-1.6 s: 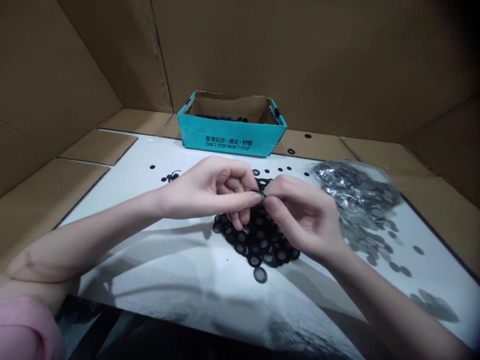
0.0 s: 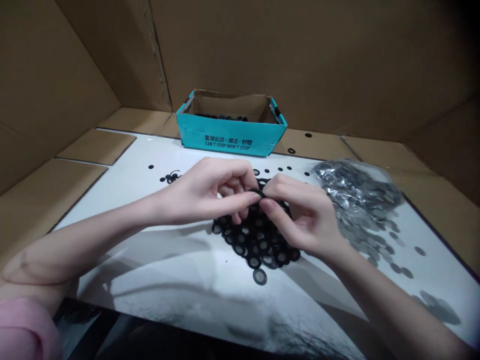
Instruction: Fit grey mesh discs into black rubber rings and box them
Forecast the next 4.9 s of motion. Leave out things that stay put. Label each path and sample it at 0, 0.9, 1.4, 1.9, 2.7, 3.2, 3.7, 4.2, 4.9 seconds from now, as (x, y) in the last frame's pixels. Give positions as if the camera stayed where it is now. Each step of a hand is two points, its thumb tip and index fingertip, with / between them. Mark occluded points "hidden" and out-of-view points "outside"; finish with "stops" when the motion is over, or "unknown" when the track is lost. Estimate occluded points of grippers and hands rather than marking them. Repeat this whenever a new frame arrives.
black rubber ring with mesh disc: (258, 195) (265, 201) (265, 202) (262, 199) (260, 197) (258, 199) (264, 202) (267, 208) (261, 208)
left hand: (258, 200)/(249, 202) (266, 213)/(258, 201) (264, 212)/(262, 200) (261, 205)/(254, 210) (260, 203)/(254, 203) (258, 204)/(251, 209) (266, 219)/(258, 205) (274, 220)/(258, 210) (257, 200)/(258, 208)
right hand: (261, 200)/(267, 215) (269, 196)/(266, 222) (268, 200)/(259, 212) (266, 203)/(265, 220) (265, 200)/(262, 217) (263, 201)/(264, 219) (269, 196)/(264, 212) (261, 203)/(256, 220) (251, 212)/(255, 211)

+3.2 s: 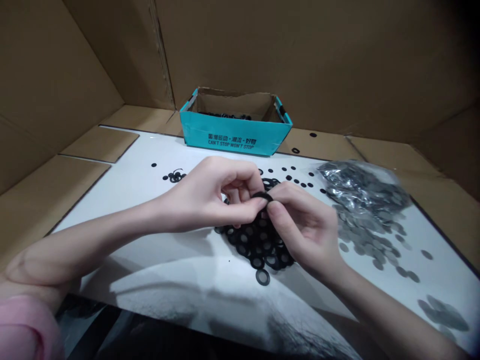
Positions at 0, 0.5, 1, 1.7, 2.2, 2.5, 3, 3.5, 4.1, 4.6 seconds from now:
black rubber ring with mesh disc: (263, 199) (269, 202) (273, 209) (266, 208) (263, 188) (266, 203) (266, 202) (276, 206) (268, 198) hidden
left hand: (263, 205)/(256, 209) (271, 220)/(264, 205) (280, 221)/(263, 210) (262, 201)/(262, 208) (261, 206)/(255, 192) (261, 207)/(257, 212) (267, 207)/(262, 215) (281, 208)/(271, 220) (267, 197)/(271, 206) (176, 176)/(175, 171)
right hand: (268, 201)/(269, 219) (274, 197)/(268, 212) (267, 204)/(260, 220) (256, 212)/(259, 211) (260, 215)/(260, 191) (261, 212)/(260, 189) (262, 207)/(257, 188) (269, 210)/(263, 192) (271, 204)/(262, 186) (293, 209)/(282, 190)

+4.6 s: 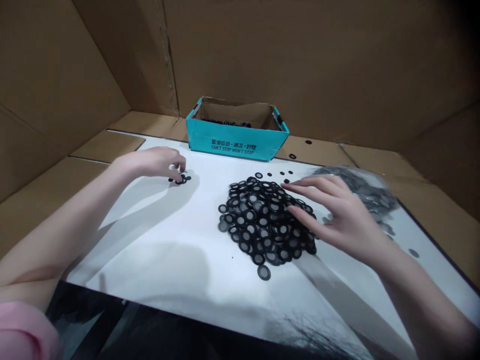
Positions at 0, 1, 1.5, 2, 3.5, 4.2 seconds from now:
black rubber ring: hidden (190, 172) (217, 177) (272, 202) (268, 205) (270, 211)
grey mesh disc: hidden hidden (333, 205) (272, 201) (267, 206) (269, 212)
left hand: (183, 178)/(181, 173) (191, 179)/(188, 176) (220, 184)/(217, 174) (267, 222)/(268, 203) (265, 202)/(256, 206) (269, 209)/(259, 211)
right hand: (291, 208)/(281, 191) (333, 222)/(332, 221) (336, 205)/(338, 205) (267, 198)/(276, 209) (260, 214)/(268, 221) (259, 219)/(267, 226)

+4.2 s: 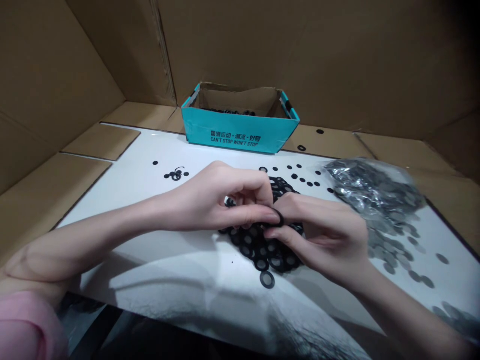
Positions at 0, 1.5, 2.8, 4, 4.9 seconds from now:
black rubber ring: (276, 218) (261, 210) (265, 205) (276, 212) (265, 206)
grey mesh disc: (275, 219) (261, 212) (265, 207) (276, 212) (265, 209)
left hand: (274, 216)/(262, 217) (259, 217)/(254, 218) (263, 211)/(258, 213) (290, 240)/(280, 209) (261, 211)/(259, 212)
right hand: (262, 227)/(271, 235) (266, 212)/(268, 226) (270, 211)/(269, 225) (277, 205)/(267, 218) (274, 212)/(269, 220)

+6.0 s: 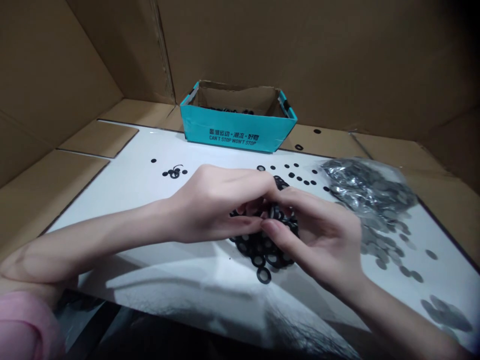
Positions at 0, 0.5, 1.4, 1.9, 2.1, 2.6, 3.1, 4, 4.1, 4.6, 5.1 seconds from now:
black rubber ring: (269, 212) (264, 213) (268, 193) (270, 205) (270, 206) hidden hidden hidden hidden hidden hidden
grey mesh disc: (269, 212) (264, 213) (268, 193) (270, 205) (270, 206) hidden hidden hidden hidden hidden hidden
black rubber ring: hidden hidden hidden hidden hidden hidden hidden (185, 164) (191, 163) (246, 182) (254, 194)
grey mesh disc: hidden hidden hidden hidden hidden hidden hidden (368, 231) (373, 229) (328, 209) (258, 194)
left hand: (265, 215)/(270, 214) (263, 213)/(266, 215) (272, 197)/(258, 205) (275, 209)/(271, 219) (278, 213)/(271, 222) (203, 161)/(206, 130) (178, 175)/(175, 170) (190, 172)/(186, 169) (194, 169)/(189, 168) (246, 185)/(238, 183) (255, 200)/(248, 191)
right hand: (260, 219)/(264, 214) (260, 221)/(260, 214) (262, 212)/(262, 190) (265, 209)/(258, 194) (266, 209)/(259, 196) (285, 209)/(276, 182) (342, 223)/(336, 213) (373, 232)/(379, 236) (376, 231)/(384, 234) (329, 212)/(336, 206) (265, 194)/(275, 177)

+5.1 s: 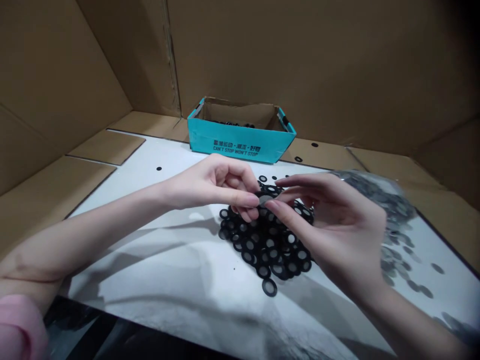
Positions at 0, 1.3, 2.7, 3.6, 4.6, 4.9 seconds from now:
black rubber ring: (262, 200) (272, 204) (268, 215) (272, 223) (254, 218) (268, 205)
grey mesh disc: (265, 201) (272, 205) (268, 217) (273, 224) (254, 219) (268, 205)
left hand: (263, 206)/(256, 198) (273, 205)/(263, 208) (271, 221)/(263, 220) (275, 221)/(263, 223) (251, 224)/(247, 224) (272, 211)/(264, 216)
right hand: (271, 201)/(281, 184) (271, 212)/(275, 220) (265, 221)/(275, 234) (269, 233)/(275, 246) (261, 221)/(266, 235) (270, 211)/(273, 225)

